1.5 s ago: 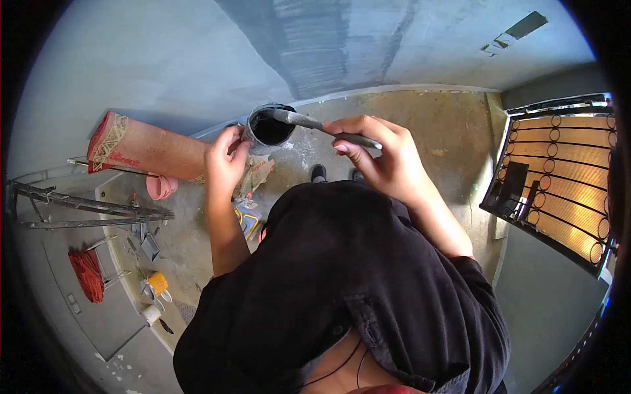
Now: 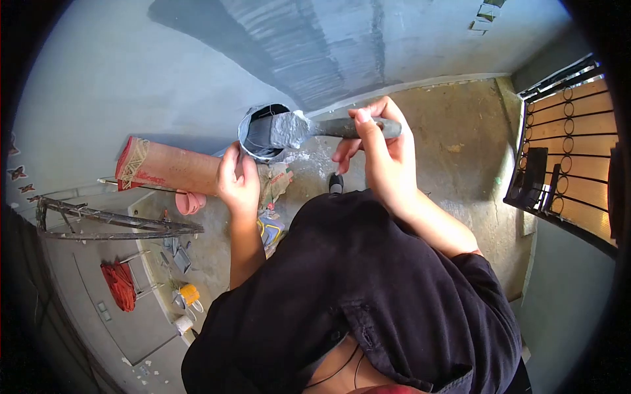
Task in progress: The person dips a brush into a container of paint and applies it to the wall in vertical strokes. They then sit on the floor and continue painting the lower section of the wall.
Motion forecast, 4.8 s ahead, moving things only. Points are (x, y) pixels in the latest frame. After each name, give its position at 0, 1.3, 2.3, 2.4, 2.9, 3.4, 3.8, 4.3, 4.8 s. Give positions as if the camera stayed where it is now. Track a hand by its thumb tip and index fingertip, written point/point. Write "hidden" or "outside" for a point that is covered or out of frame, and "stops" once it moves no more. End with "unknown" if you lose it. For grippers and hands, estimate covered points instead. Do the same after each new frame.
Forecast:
paint-covered flat brush: (308, 129) (210, 187) (222, 191) (221, 188) (244, 183) (280, 150) (257, 85) (210, 93) (274, 80)
grey plastic paint cup: (265, 134) (218, 161) (227, 180) (230, 182) (251, 178) (271, 145) (247, 124) (190, 106) (226, 96)
left hand: (244, 155)/(238, 143) (208, 179)/(202, 171) (226, 201)/(216, 195) (227, 203)/(217, 198) (242, 202)/(232, 193) (260, 167)/(250, 158) (237, 145)/(228, 136) (188, 120)/(183, 110) (215, 108)/(213, 100)
right hand: (358, 114)/(359, 122) (236, 215)/(234, 198) (261, 230)/(244, 215) (264, 222)/(259, 201) (278, 206)/(265, 189) (318, 184)/(310, 161) (296, 104)/(302, 89) (225, 76)/(230, 79) (280, 104)/(284, 98)

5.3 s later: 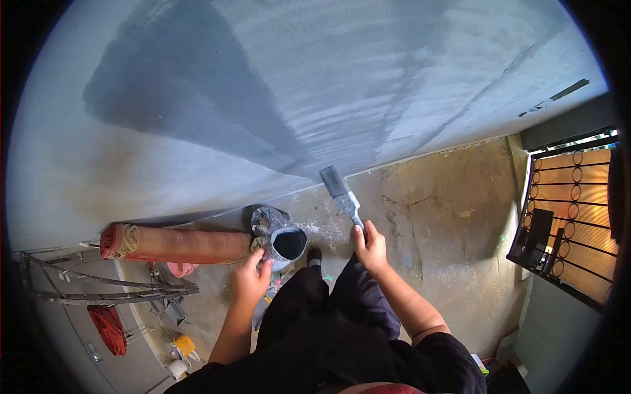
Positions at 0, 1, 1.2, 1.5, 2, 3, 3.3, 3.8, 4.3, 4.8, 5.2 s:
paint-covered flat brush: (345, 199) (321, 186) (324, 194) (320, 182) (320, 183) (326, 192) (319, 176) (328, 195) (326, 185) (325, 186) (333, 198)
grey plastic paint cup: (286, 246) (299, 277) (300, 278) (300, 277) (301, 275) stops
left hand: (270, 262)/(262, 252) (285, 284)/(283, 276) (286, 284)/(284, 276) (286, 283)/(285, 275) (287, 280)/(285, 272) (289, 280)/(288, 273) (289, 279)/(288, 272) (288, 279)/(287, 272) (288, 279)/(287, 272) (291, 276)/(290, 270) (290, 274)/(289, 267)
right hand: (357, 229)/(361, 234) (326, 205)/(328, 212) (329, 212)/(331, 218) (324, 199)/(328, 206) (326, 199)/(330, 205) (332, 208)/(336, 214) (323, 192)/(327, 199) (334, 209)/(338, 216) (331, 198)/(334, 204) (330, 200)/(334, 205) (341, 211)/(344, 216)

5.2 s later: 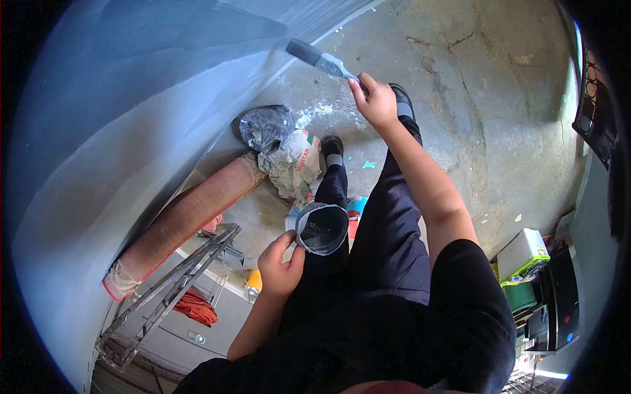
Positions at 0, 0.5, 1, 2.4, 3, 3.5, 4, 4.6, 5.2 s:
paint-covered flat brush: (327, 63) (327, 51) (301, 43) (327, 46) (320, 54) (324, 56) (335, 58) stops
grey plastic paint cup: (321, 229) (325, 225) (323, 225) (318, 211) (327, 205) (325, 206) (323, 207) (325, 213) (323, 220)
left hand: (300, 244)/(294, 232) (302, 241)/(298, 228) (301, 238)/(297, 225) (300, 218)/(299, 204) (307, 212)/(308, 197) (306, 213)/(305, 198) (303, 214)/(304, 199) (307, 219)/(307, 204) (303, 228)/(303, 215)
right hand: (351, 82)/(361, 89) (346, 69)/(354, 73) (322, 65)/(332, 69) (334, 60)/(341, 63) (331, 69)/(338, 70) (336, 71)/(343, 73) (344, 72)/(351, 78) (354, 69)/(361, 71) (352, 68)/(360, 69)

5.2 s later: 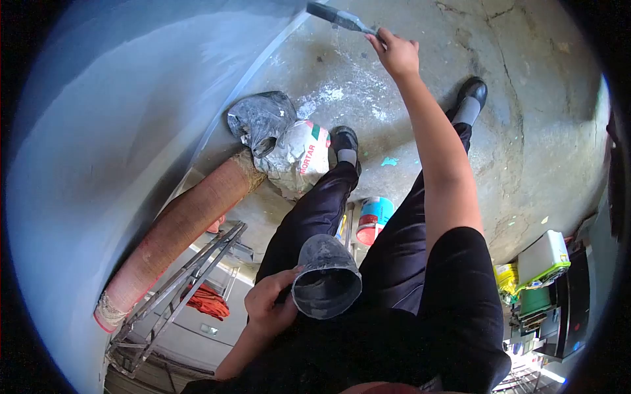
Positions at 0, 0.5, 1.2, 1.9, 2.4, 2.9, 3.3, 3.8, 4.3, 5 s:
paint-covered flat brush: (345, 20) (375, 46) hidden hidden hidden hidden hidden hidden hidden hidden
grey plastic paint cup: (326, 278) (322, 315) hidden (180, 298) (196, 293) (231, 304) (230, 314) (238, 313) (215, 297) (205, 277)
left hand: (298, 288)/(295, 273) (288, 325)/(282, 313) outside (191, 307)/(186, 306) (198, 299)/(195, 300) (232, 312)/(230, 312) (234, 321)/(233, 321) (242, 321)/(240, 322) (217, 305)/(213, 303) (211, 287)/(205, 284)
right hand: (367, 37)/(378, 38) (392, 71)/(402, 82) unknown

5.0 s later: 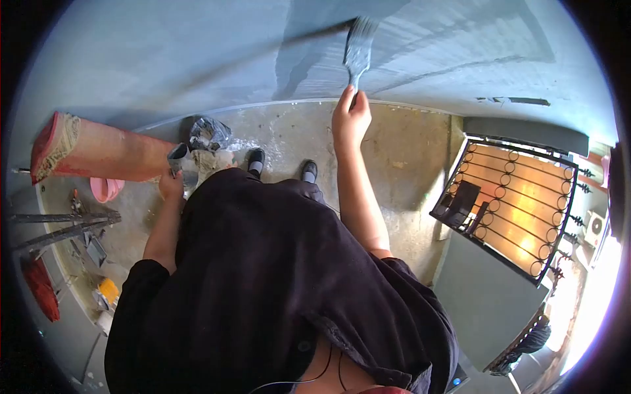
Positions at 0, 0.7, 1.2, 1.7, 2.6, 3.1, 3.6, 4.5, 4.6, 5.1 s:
paint-covered flat brush: (357, 58) (364, 72) (354, 79) (355, 56) (348, 71) (367, 45) (345, 56) (347, 62) (334, 78) (328, 77)
grey plastic paint cup: (182, 164) (182, 181) (178, 179) (178, 178) (179, 180) (179, 188) (177, 184) (184, 182) (183, 183) (181, 186)
left hand: (179, 172)/(172, 171) (180, 188)/(174, 190) (175, 186)/(168, 186) (176, 185)/(170, 184) (176, 187)/(170, 186) (174, 195)/(166, 198) (175, 192)/(166, 192) stops
right hand: (349, 86)/(348, 105) (350, 102)/(345, 119) (344, 105)/(341, 122) (347, 83)/(346, 98) (345, 97)/(344, 116) (357, 71)/(353, 89) (342, 85)/(346, 97) (343, 87)/(343, 99) (331, 101)/(331, 113) (326, 100)/(328, 110)

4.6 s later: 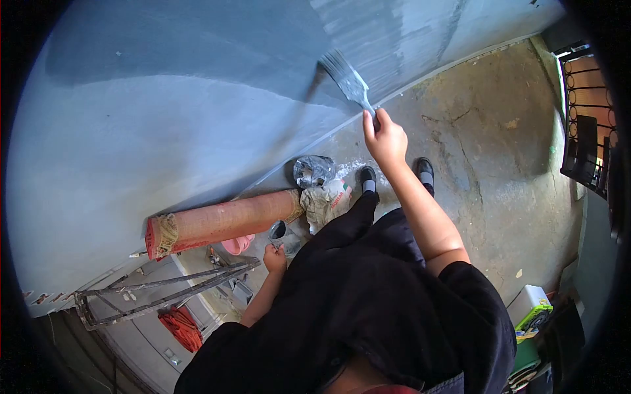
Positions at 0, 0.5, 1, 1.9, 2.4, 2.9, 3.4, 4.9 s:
paint-covered flat brush: (353, 86) (347, 88) (347, 89) (359, 112) (362, 113) (362, 114) (358, 103) (367, 117)
grey plastic paint cup: (283, 236) (283, 239) (288, 236) (304, 235) (306, 233) stops
left hand: (283, 246)/(274, 248) (283, 247)/(274, 248) (287, 245)/(279, 247) (303, 243)/(296, 244) (304, 242)/(297, 243) stops
right hand: (365, 114)/(376, 126) (360, 115)/(371, 124) (358, 115)/(367, 125) (368, 135)/(376, 141) (370, 136)/(378, 145) (372, 134)/(380, 141) (367, 123)/(374, 130) (380, 135)/(387, 139)

